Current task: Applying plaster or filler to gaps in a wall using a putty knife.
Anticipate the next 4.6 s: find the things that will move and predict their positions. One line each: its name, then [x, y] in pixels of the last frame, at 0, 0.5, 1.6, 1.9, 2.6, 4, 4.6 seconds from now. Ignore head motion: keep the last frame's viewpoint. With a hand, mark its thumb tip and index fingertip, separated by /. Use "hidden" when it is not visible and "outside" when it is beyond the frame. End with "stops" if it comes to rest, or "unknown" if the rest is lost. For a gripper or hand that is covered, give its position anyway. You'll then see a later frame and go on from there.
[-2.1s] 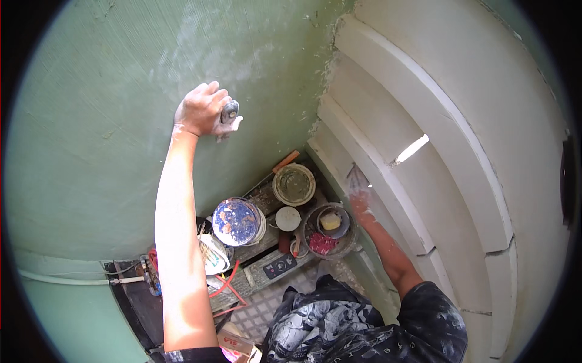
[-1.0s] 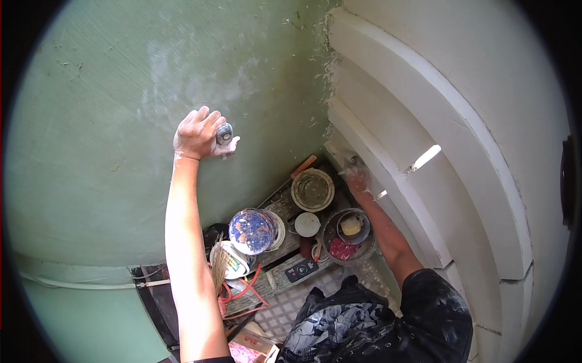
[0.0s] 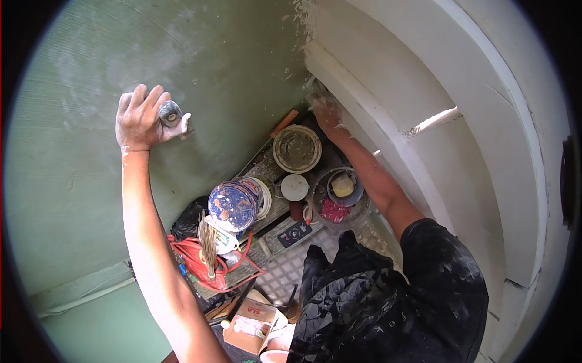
folded sandpaper sheet: [316, 92] [319, 94] [318, 125] [309, 128] [321, 99] [335, 92] [356, 126]
left hand: [186, 112]/[163, 103] [187, 110]/[164, 100] [188, 110]/[166, 101] [189, 111]/[168, 100] [188, 109]/[170, 93] [185, 105]/[168, 89] [186, 106]/[167, 94]
right hand: [315, 109]/[312, 99] [323, 116]/[322, 111] [321, 122]/[318, 112] [315, 130]/[310, 117] [325, 125]/[321, 115] [338, 115]/[333, 105] [355, 142]/[352, 134]

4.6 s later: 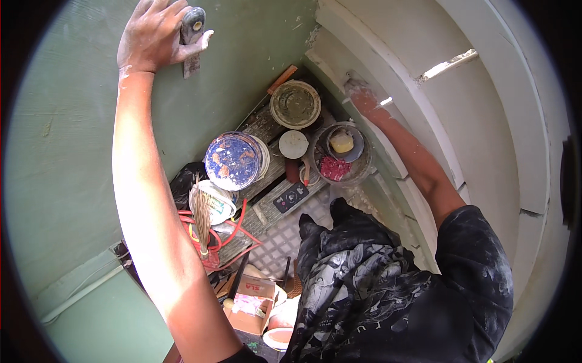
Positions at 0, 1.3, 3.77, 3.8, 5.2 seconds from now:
putty knife: [192, 38] [189, 36] [310, 220] [311, 222] [310, 262]
folded sandpaper sheet: [355, 84] [377, 116] [381, 90] [383, 87] [313, 53]
left hand: [203, 30]/[184, 15] [198, 28]/[182, 15] [311, 230]/[295, 220] [316, 229]/[300, 218] [312, 267]/[305, 268]
right hand: [354, 99]/[350, 93] [372, 123]/[368, 110] [363, 118]/[361, 113] [375, 108]/[374, 105] [311, 64]/[308, 61]

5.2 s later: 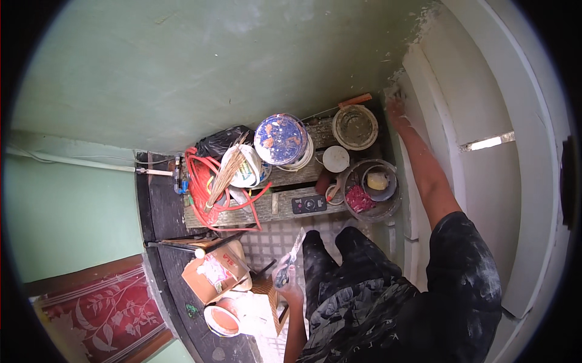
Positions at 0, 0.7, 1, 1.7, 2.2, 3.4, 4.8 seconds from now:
putty knife: [291, 260] [268, 237] [295, 232] [366, 196] [349, 197] [316, 186] [218, 69]
folded sandpaper sheet: [393, 93] [397, 147] [392, 217] [390, 222] [381, 209] [366, 208] [383, 198]
left hand: [290, 266]/[284, 263] [257, 245]/[256, 242] [280, 226]/[284, 226] [382, 211]/[381, 200] [365, 213]/[362, 204] [340, 203]/[338, 185] [254, 23]/outside
right hand: [386, 101]/[386, 98] [400, 157]/[398, 152] [389, 220]/[395, 215] [390, 235]/[399, 217] [393, 215]/[393, 197] [388, 220]/[385, 198] [381, 199]/[386, 186]

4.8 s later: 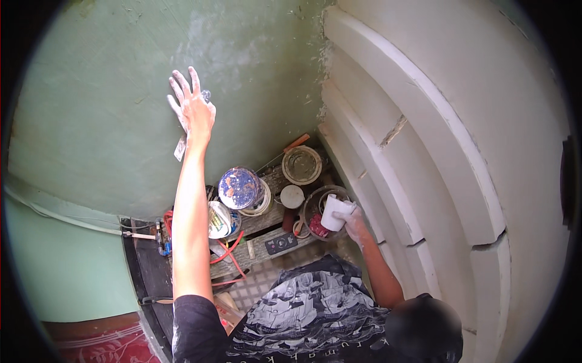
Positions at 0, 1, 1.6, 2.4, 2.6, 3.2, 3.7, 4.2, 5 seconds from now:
putty knife: [185, 138] [180, 67] [185, 72] [185, 73] [192, 68] [181, 74] [193, 62] [182, 74] [189, 70]
folded sandpaper sheet: [336, 213] [358, 165] [355, 163] [342, 129] [341, 134] [328, 123] [358, 133] [335, 127] [322, 138]
left hand: [204, 100]/[190, 67] [171, 60]/[168, 41] [181, 66]/[174, 46] [184, 70]/[173, 45] [191, 66]/[181, 40] [186, 60]/[172, 46] [198, 64]/[182, 34] [188, 79]/[171, 49] [189, 64]/[176, 50]
right hand: [333, 214]/[336, 203] [349, 175]/[349, 162] [347, 171]/[349, 155] [335, 146]/[335, 142] [338, 147]/[337, 141] [325, 134]/[324, 121] [359, 149]/[356, 139] [331, 137]/[331, 132] [326, 143]/[323, 139]

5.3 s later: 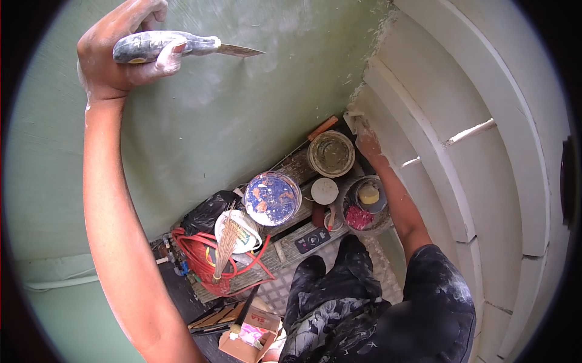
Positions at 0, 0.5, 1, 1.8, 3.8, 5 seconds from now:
putty knife: [193, 45] [185, 54] [188, 52] [191, 50] hidden [348, 330]
folded sandpaper sheet: [356, 123] [354, 109] [365, 101] [359, 111] [417, 292] [432, 286]
left hand: [187, 32]/[158, 10] [172, 42]/[150, 11] [206, 46]/[146, 26] [204, 51]/[142, 29] unknown
right hand: [359, 131]/[355, 122] [354, 119]/[344, 109] [364, 122]/[363, 116] [356, 126]/[354, 123] [409, 294]/[413, 289] [430, 292]/[428, 285]

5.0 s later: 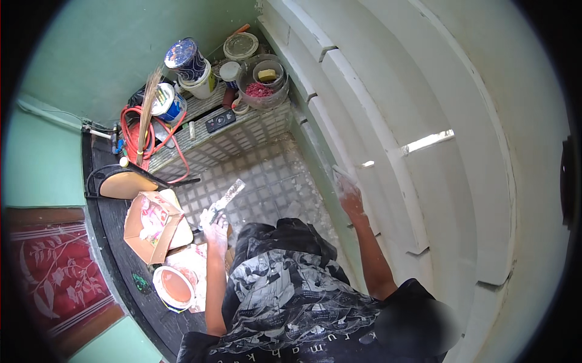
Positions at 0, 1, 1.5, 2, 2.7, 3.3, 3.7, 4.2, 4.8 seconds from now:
putty knife: [224, 201] [224, 260] [220, 233] [224, 212] [215, 207] [210, 216] [215, 225] [222, 224] [202, 215]
folded sandpaper sheet: [344, 179] [347, 180] [352, 151] [343, 131] [340, 118] [328, 86] [308, 59] [295, 57] [334, 101]
left hand: [202, 211]/[213, 206] [216, 269]/[216, 260] [211, 247]/[212, 237] [210, 224]/[213, 215] [204, 214]/[208, 207] [197, 229]/[202, 222] [205, 234]/[210, 229] [212, 234]/[214, 228] [194, 227]/[196, 220]
right hand: [342, 188]/[337, 176] [341, 193]/[334, 181] [350, 159]/[344, 145] [336, 154]/[335, 146] [332, 142]/[337, 136] [317, 101]/[316, 87] [301, 68]/[298, 54] [291, 62]/[290, 52] [325, 112]/[320, 97]

